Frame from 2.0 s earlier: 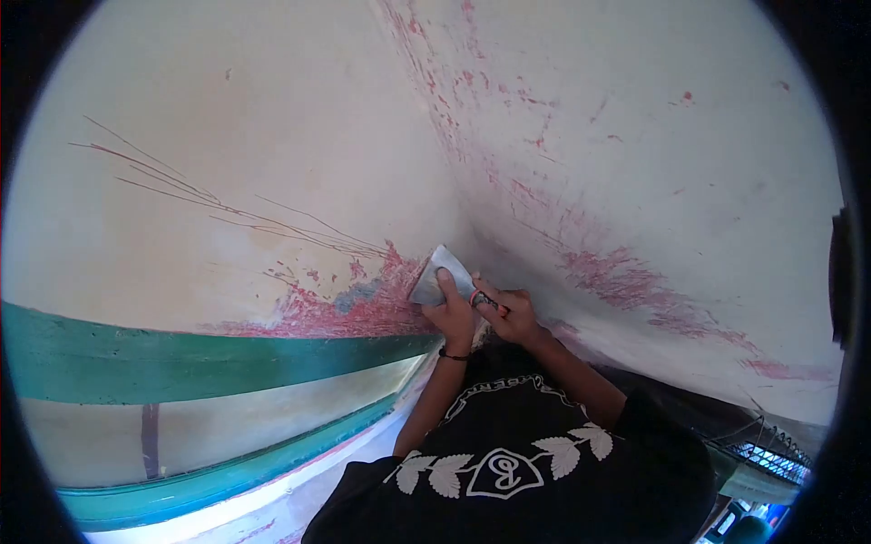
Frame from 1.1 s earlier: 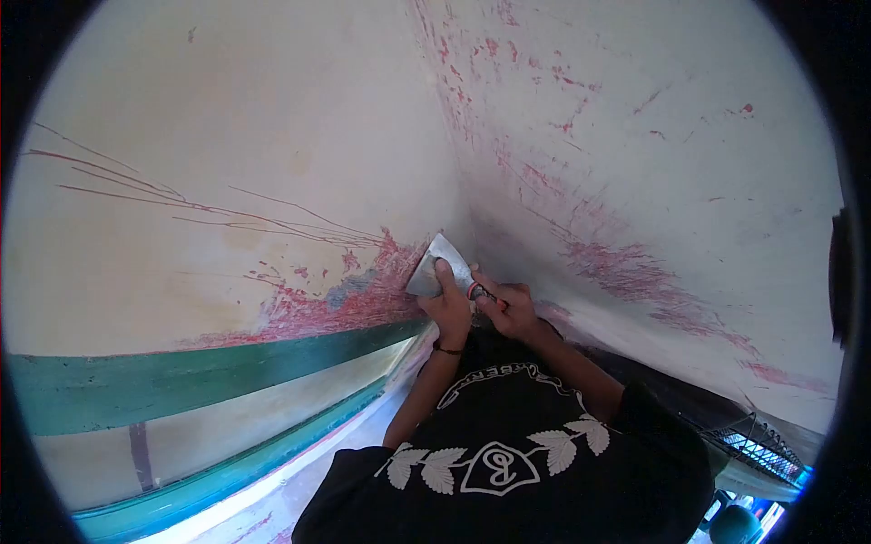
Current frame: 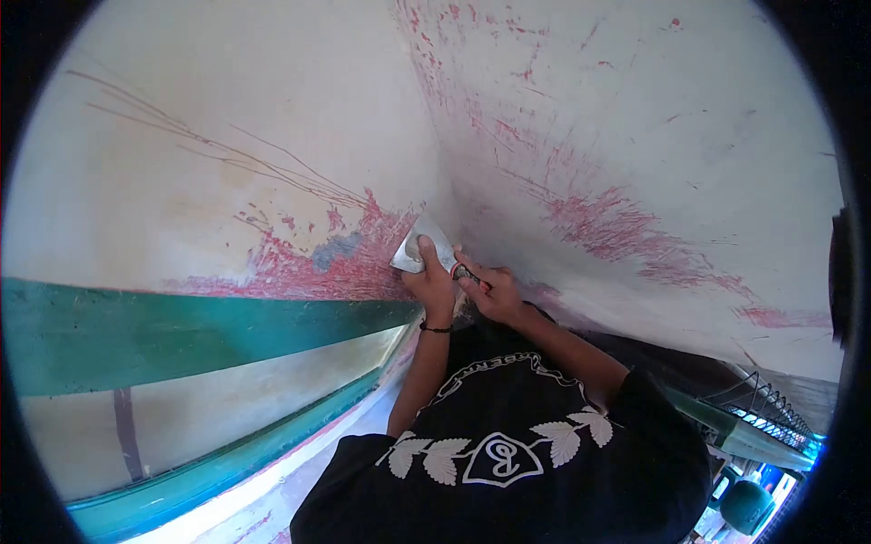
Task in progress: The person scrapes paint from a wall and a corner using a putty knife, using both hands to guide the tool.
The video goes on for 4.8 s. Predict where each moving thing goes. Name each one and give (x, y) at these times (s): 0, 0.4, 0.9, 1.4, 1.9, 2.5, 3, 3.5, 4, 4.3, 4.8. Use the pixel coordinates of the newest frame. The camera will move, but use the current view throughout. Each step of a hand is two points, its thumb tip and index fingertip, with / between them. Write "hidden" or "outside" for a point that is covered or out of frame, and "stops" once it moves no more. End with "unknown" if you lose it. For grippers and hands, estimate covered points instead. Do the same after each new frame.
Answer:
metal putty knife with red and black handle: (438, 257) (437, 255) (440, 256) (437, 220) (440, 250) (442, 252) (440, 230) (442, 244) (433, 238) (431, 242) (439, 247)
left hand: (424, 236)/(428, 237) (422, 236)/(426, 237) (424, 234)/(430, 236) (425, 202)/(430, 204) (424, 231)/(433, 236) (425, 237)/(448, 235) (434, 223)/(456, 233) (436, 240)/(455, 251) (425, 229)/(445, 239) (423, 236)/(442, 250) (432, 238)/(445, 245)
right hand: (465, 281)/(460, 254) (464, 280)/(458, 251) (465, 276)/(461, 247) (464, 248)/(461, 216) (465, 274)/(462, 245) (469, 274)/(465, 244) (464, 251)/(460, 220) (469, 267)/(465, 240) (460, 266)/(456, 235) (461, 271)/(456, 239) (467, 269)/(460, 241)

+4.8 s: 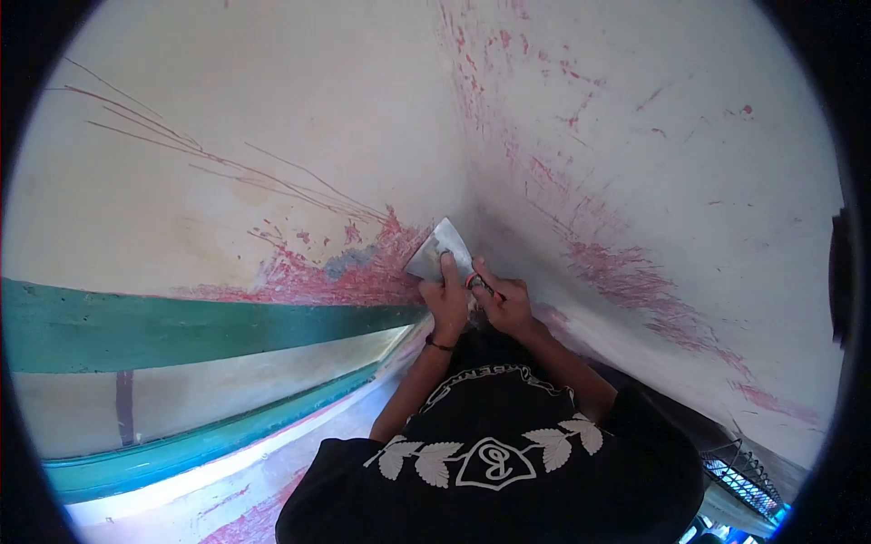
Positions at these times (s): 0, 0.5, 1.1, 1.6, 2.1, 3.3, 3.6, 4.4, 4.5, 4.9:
metal putty knife with red and black handle: (455, 264) (449, 246) (460, 258) (460, 255) (451, 242) (457, 262) stops
left hand: (449, 255)/(461, 262) (444, 236)/(453, 243) (448, 244)/(459, 247) (447, 241)/(459, 246) (440, 230)/(445, 232) (446, 244)/(453, 245) stops
right hand: (478, 290)/(477, 261) (472, 274)/(473, 244) (485, 282)/(485, 253) (484, 277)/(484, 249) (478, 272)/(476, 242) (482, 290)/(479, 258) stops

